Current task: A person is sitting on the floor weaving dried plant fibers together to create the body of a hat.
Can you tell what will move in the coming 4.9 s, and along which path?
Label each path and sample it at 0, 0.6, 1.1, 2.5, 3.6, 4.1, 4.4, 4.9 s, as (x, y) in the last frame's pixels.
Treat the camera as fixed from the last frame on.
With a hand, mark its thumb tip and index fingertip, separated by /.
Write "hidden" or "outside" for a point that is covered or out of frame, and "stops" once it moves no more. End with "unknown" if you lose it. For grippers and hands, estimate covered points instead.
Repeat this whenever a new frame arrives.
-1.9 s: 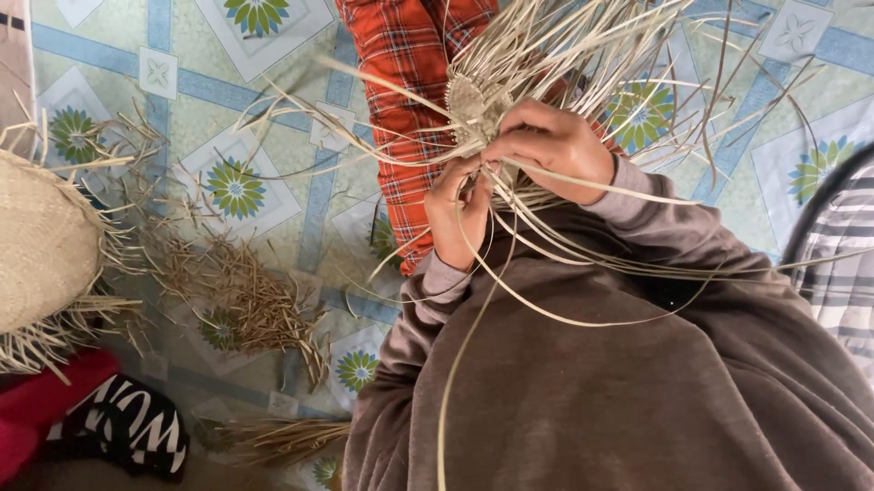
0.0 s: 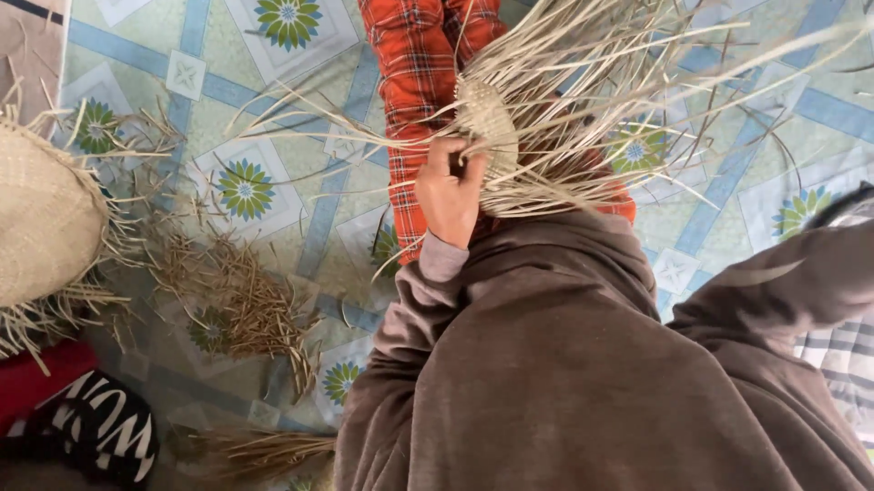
left hand: (481, 149)/(467, 151) (477, 145)/(465, 140) (257, 115)/(286, 109) (476, 170)/(482, 169) (483, 196)/(483, 197) (490, 184)/(484, 195) (492, 179)/(488, 191) (484, 184)/(483, 185)

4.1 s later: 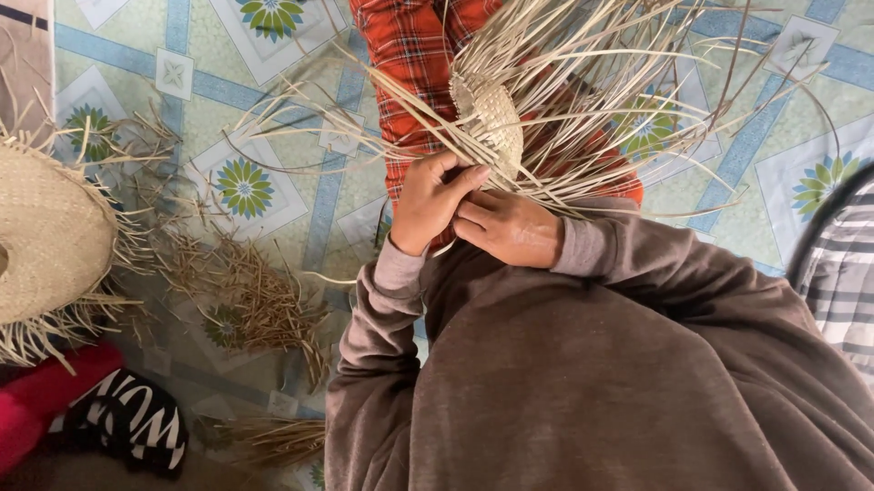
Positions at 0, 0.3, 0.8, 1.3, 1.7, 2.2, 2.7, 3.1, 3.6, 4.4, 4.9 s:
small partly woven straw hat body with long loose fibers: (490, 130) (491, 128) (488, 121) (491, 127) (487, 118) (486, 115) (487, 118) (475, 109) (468, 112) (481, 120) (471, 112)
left hand: (487, 171)/(482, 181) (490, 165)/(486, 177) (482, 171)/(481, 171) (490, 177)/(489, 177) (484, 159)/(485, 177) (496, 151)/(490, 152) (482, 140)/(485, 152) (466, 182)/(449, 160) (448, 152)/(443, 145) (265, 197)/(268, 191) (193, 268)/(188, 252)
right hand: (465, 227)/(465, 223) (448, 232)/(458, 227) (474, 199)/(458, 196) (458, 219)/(462, 220) (508, 140)/(495, 126) (507, 150)/(504, 137) (496, 338)/(473, 333) (485, 174)/(475, 112) (469, 183)/(461, 121) (466, 145)/(468, 153) (470, 138)/(460, 140)

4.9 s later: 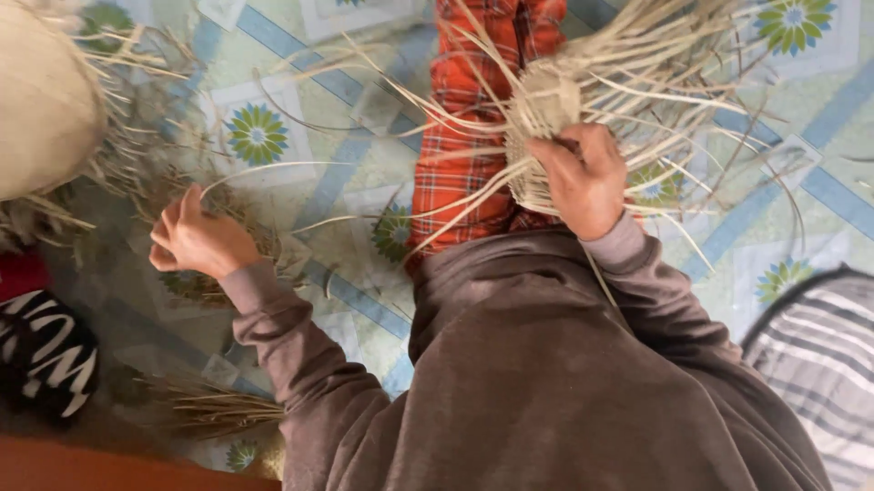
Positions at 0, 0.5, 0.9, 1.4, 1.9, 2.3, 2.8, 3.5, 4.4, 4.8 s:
small partly woven straw hat body with long loose fibers: (546, 125) (535, 132) (539, 139) (533, 129) (531, 128) (529, 129) (536, 135) (543, 136) stops
left hand: (198, 201)/(199, 183) (514, 159)/(511, 173) (511, 172)/(512, 173) (520, 170)/(515, 171) (515, 159)/(516, 158) (522, 166)/(520, 167) (517, 172)/(524, 168) (524, 180)/(527, 175) (528, 178)/(529, 178) (548, 181)/(542, 183)
right hand: (537, 148)/(528, 147) (540, 173)/(530, 161) (559, 161)/(551, 142) (545, 164)/(524, 170) (788, 163)/(816, 108) (538, 168)/(533, 160) (545, 175)/(538, 178) (549, 186)/(540, 176) (556, 191)/(557, 187) (549, 167)/(548, 158)

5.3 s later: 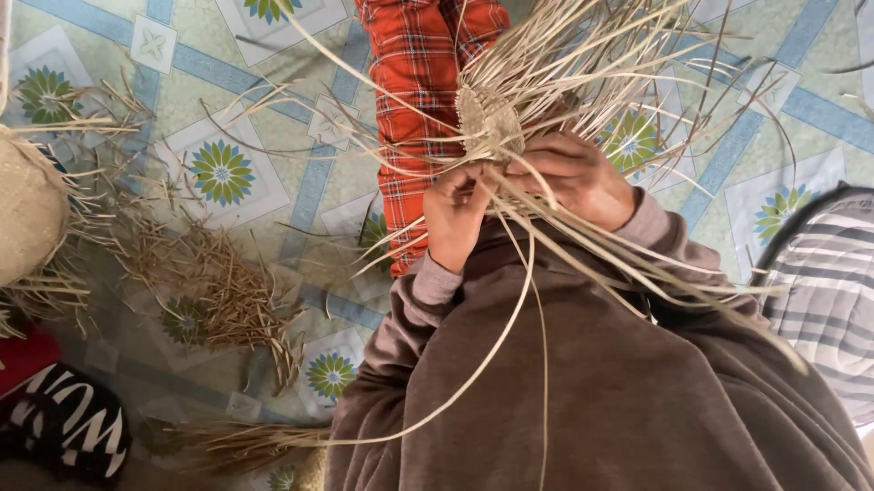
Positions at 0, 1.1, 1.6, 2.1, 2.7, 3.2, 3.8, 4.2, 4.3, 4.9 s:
left hand: (493, 174)/(495, 183) (508, 173)/(503, 176) (503, 172)/(494, 178) (498, 170)/(494, 162) (499, 158)/(500, 183) (488, 146)/(485, 183) (314, 229)/(310, 212) (465, 167)/(465, 168) (475, 169)/(475, 173) (491, 183)/(492, 183)
right hand: (517, 186)/(519, 183) (755, 82)/(748, 70) (511, 171)/(496, 145) (528, 189)/(537, 172) (504, 210)/(498, 141) (472, 220)/(496, 143) (490, 202)/(488, 143) (482, 210)/(479, 151) (483, 211)/(483, 153) (501, 170)/(493, 166)

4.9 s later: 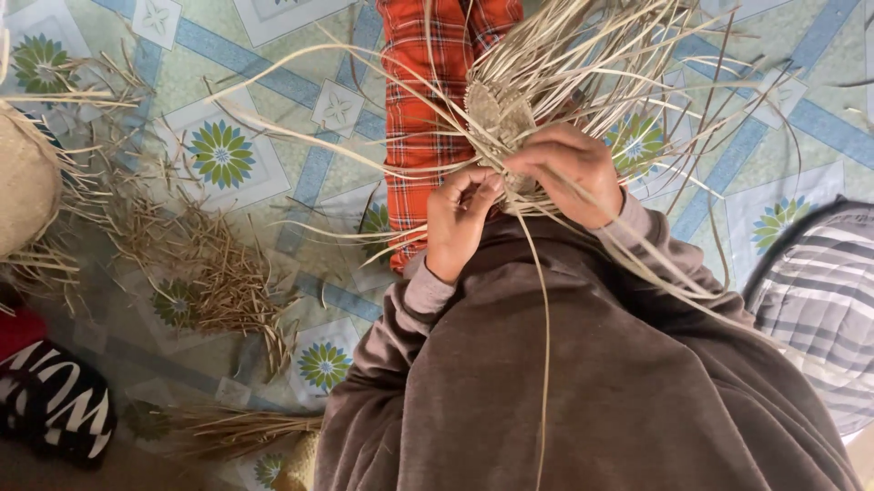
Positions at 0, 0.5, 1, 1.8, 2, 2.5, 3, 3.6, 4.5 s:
small partly woven straw hat body with long loose fibers: (501, 132) (479, 124) (477, 128) (503, 130) (507, 132) (506, 125) (502, 127) stops
left hand: (501, 180)/(502, 181) (488, 176)/(486, 178) (490, 173)/(490, 172) (502, 173)/(507, 172) (495, 172)/(505, 164) (509, 167)/(510, 161) (497, 169)/(505, 160) (508, 176)/(514, 171) (518, 175)/(513, 164)
right hand: (512, 168)/(504, 163) (489, 164)/(489, 150) (491, 154)/(490, 149) (510, 171)/(509, 159) (529, 182)/(516, 173) (512, 149)/(503, 144) (518, 170)/(510, 166) (517, 158)/(509, 154) (518, 169)/(522, 157)

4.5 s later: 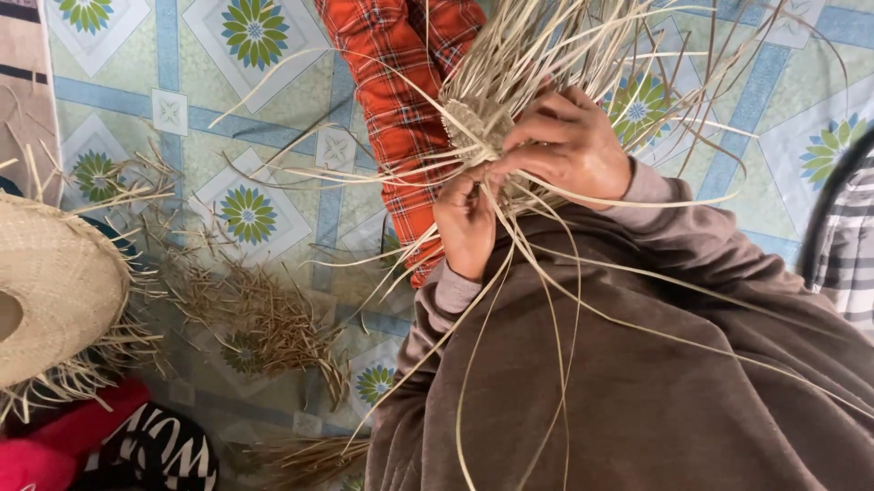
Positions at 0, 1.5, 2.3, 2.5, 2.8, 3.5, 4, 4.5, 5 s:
left hand: (500, 176)/(493, 166) (462, 157)/(465, 165) (467, 155)/(473, 201) (469, 156)/(474, 203) (475, 153)/(472, 151) (347, 91)/(293, 83) (458, 128)/(450, 132) (335, 146)/(297, 133) (463, 177)/(456, 173)

